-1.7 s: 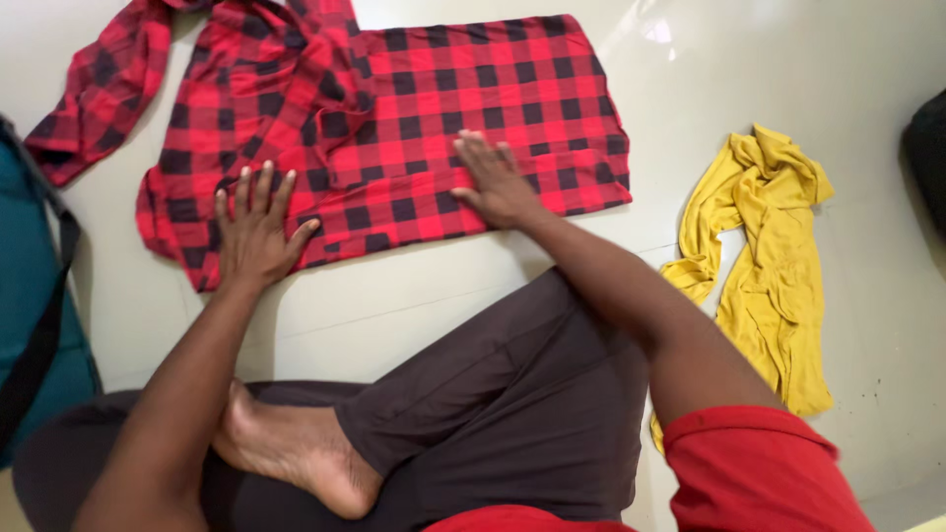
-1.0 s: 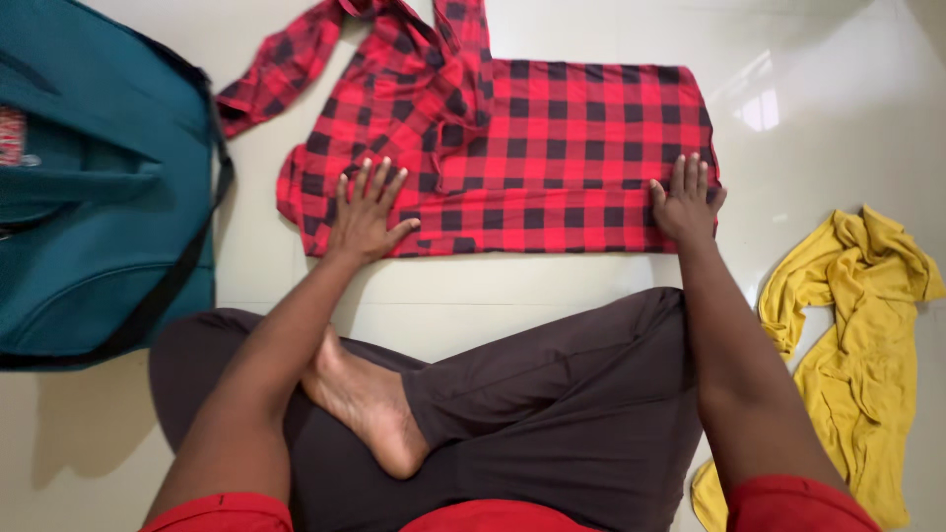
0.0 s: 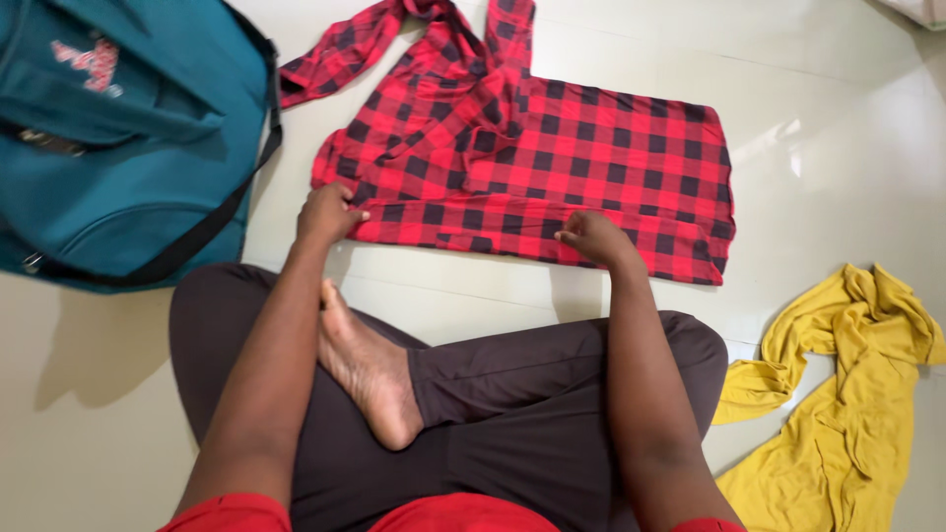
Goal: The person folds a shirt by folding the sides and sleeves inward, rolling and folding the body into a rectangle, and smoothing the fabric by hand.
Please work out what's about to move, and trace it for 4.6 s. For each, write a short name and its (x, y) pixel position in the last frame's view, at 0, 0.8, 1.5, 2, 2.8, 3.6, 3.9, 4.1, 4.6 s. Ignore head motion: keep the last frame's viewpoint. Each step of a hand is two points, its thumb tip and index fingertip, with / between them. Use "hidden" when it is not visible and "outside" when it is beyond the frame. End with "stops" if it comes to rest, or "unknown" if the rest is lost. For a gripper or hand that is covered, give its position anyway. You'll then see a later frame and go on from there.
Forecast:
red and black checkered shirt: (525, 167) (544, 168) (539, 168) (535, 172) (551, 160) (539, 158) (542, 164) (535, 166) (543, 151)
left hand: (367, 216)/(350, 197) (418, 159)/(401, 148) (510, 105)/(495, 85) (508, 115)/(480, 104) (475, 205)/(494, 182) (413, 154)/(420, 145) (406, 154)/(412, 144) (402, 172)/(403, 166) (476, 195)/(464, 178)
right hand: (558, 237)/(569, 235) (543, 240)/(554, 233) (551, 216)/(558, 211) (553, 221)/(559, 214) (590, 208)/(580, 200) (799, 167)/(805, 141) (734, 151)/(728, 116) (759, 171)/(757, 167) (715, 244)/(718, 236)

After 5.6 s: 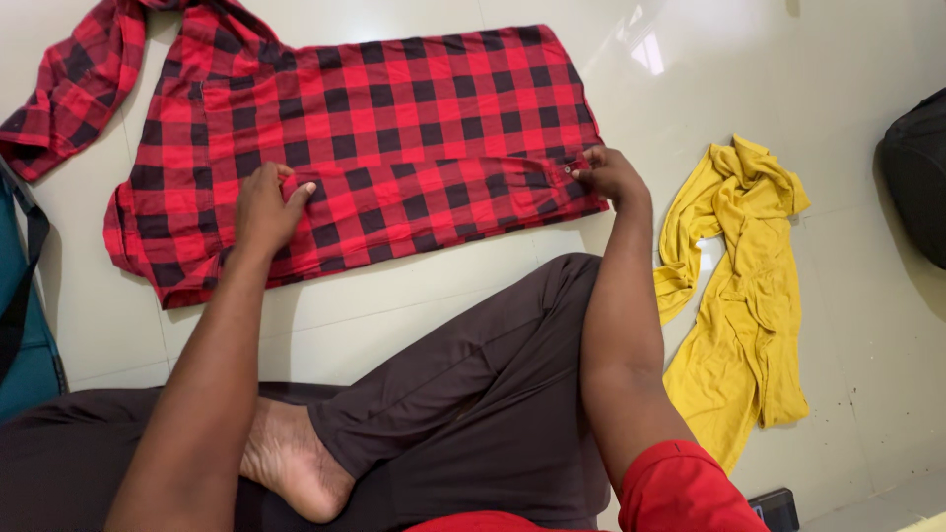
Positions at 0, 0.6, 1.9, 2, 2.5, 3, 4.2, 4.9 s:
red and black checkered shirt: (367, 152) (371, 142) (355, 162) (350, 158) (368, 147) (388, 145) (374, 143) (388, 144)
left hand: (308, 188)/(285, 176) (203, 248)/(179, 236) (236, 249)/(220, 259) (238, 253)/(222, 256) (245, 279)/(230, 255) (259, 263)/(237, 252) (240, 245)/(234, 244) (339, 144)/(317, 128)
right hand: (574, 175)/(575, 167) (576, 166)/(585, 161) (301, 168)/(303, 160) (310, 164)/(312, 155) (620, 158)/(622, 159) (599, 175)/(610, 167) (599, 164)/(604, 153) (514, 185)/(529, 182)

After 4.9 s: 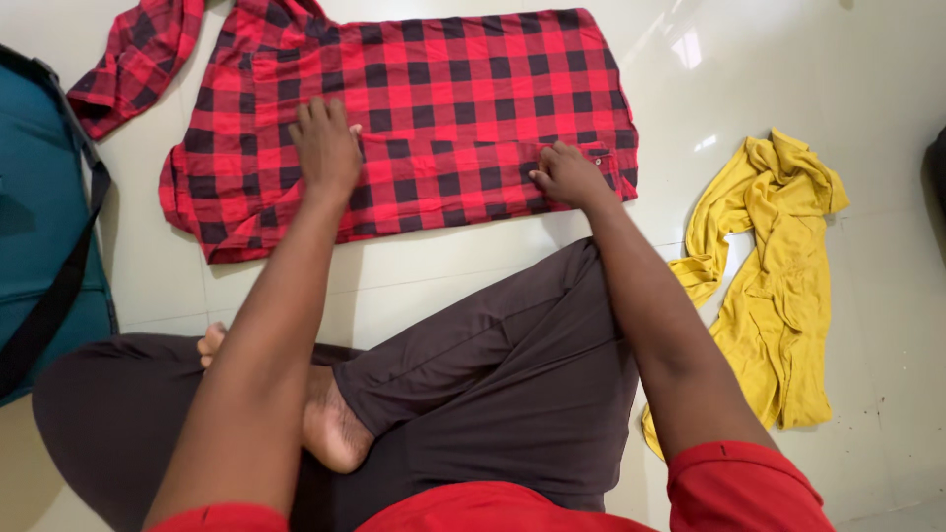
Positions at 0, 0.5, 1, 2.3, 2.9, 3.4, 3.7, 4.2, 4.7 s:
red and black checkered shirt: (406, 129) (407, 128) (399, 123) (377, 142) (384, 147) (366, 153) (370, 155) (372, 146) (354, 152)
left hand: (359, 127)/(338, 110) (390, 204)/(363, 152) (337, 198)/(304, 151) (352, 178)/(315, 138) (347, 185)/(310, 145) (340, 191)/(301, 151) (348, 175)/(304, 141) (354, 184)/(317, 143) (368, 185)/(335, 140)
right hand: (530, 175)/(545, 172) (515, 171)/(519, 128) (576, 145)/(592, 109) (476, 166)/(482, 117) (530, 144)/(552, 106) (498, 162)/(515, 120) (494, 163)/(513, 119) (460, 191)/(480, 144) (475, 112)/(482, 110)

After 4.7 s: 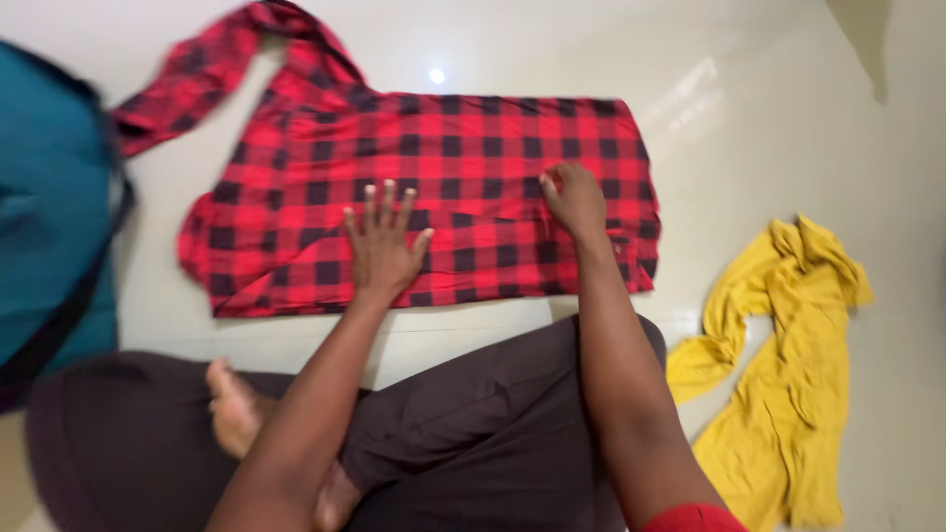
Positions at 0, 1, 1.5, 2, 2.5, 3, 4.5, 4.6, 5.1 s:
red and black checkered shirt: (426, 199) (437, 187) (454, 206) (456, 196) (437, 212) (432, 219) (435, 225) stops
left hand: (432, 231)/(411, 187) (448, 223)/(428, 180) (431, 200)/(407, 166) (310, 83)/(294, 79) (252, 144)/(234, 139) (294, 206)/(282, 187) (259, 182)/(234, 169) (252, 183)/(233, 170) (251, 199)/(248, 193)
right hand: (544, 176)/(550, 175) (632, 140)/(624, 117) (659, 164)/(658, 159) (653, 132)/(651, 119) (641, 190)/(649, 170) (635, 209)/(639, 203) (507, 239)/(512, 213) (510, 245)/(514, 219) (545, 235)/(539, 226)

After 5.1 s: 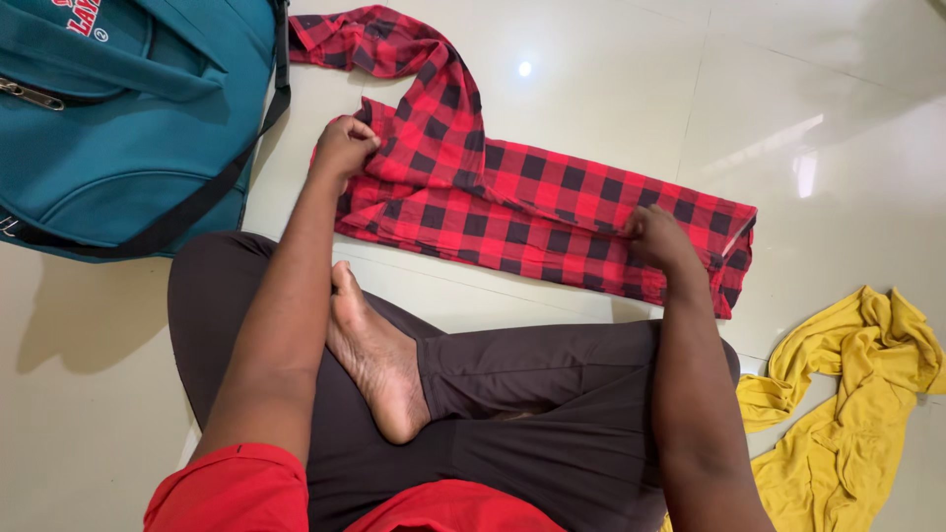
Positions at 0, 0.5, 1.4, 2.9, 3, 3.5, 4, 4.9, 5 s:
red and black checkered shirt: (525, 210) (521, 210) (528, 193) (539, 198) (538, 200) (534, 204) (547, 201) (528, 194) (529, 190)
left hand: (374, 150)/(373, 144) (366, 156)/(376, 124) (457, 160)/(444, 114) (433, 154)/(405, 102) (422, 143)/(386, 96) (347, 80)/(339, 56) (437, 3)/outside (416, 188)/(427, 136) (415, 174)/(428, 141)
right hand: (633, 243)/(629, 233) (695, 269)/(693, 266) (627, 183)/(654, 156) (542, 204)/(568, 166) (542, 206)/(569, 166) (544, 208)/(570, 167) (549, 195)/(575, 158) (638, 172)/(626, 168) (625, 161)/(622, 157)

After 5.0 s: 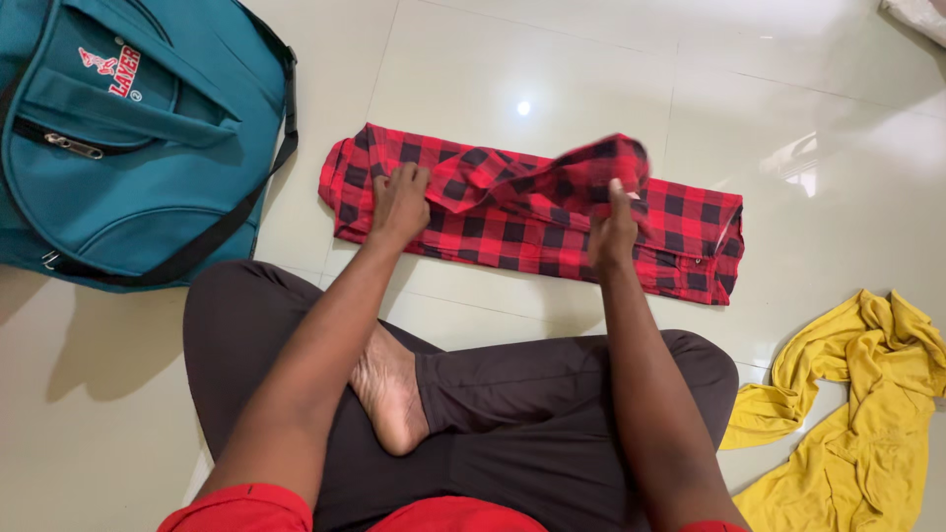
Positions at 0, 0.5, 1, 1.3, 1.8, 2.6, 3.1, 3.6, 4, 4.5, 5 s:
left hand: (417, 202)/(429, 169) (401, 171)/(401, 169) (399, 177)/(406, 166) (407, 170)/(410, 169) (479, 233)/(475, 208) (476, 232)/(485, 219) (419, 167)/(409, 160) (396, 155)/(392, 149) (399, 158)/(393, 161) (401, 150)/(385, 142) (410, 173)/(403, 147)
right hand: (620, 178)/(617, 174) (732, 181)/(731, 166) (661, 218)/(655, 185) (743, 185)/(752, 160) (678, 211)/(684, 227) (721, 191)/(731, 194) (578, 216)/(581, 192) (484, 247)/(488, 235) (494, 232)/(496, 225) (481, 235)/(488, 231) (547, 197)/(557, 189)

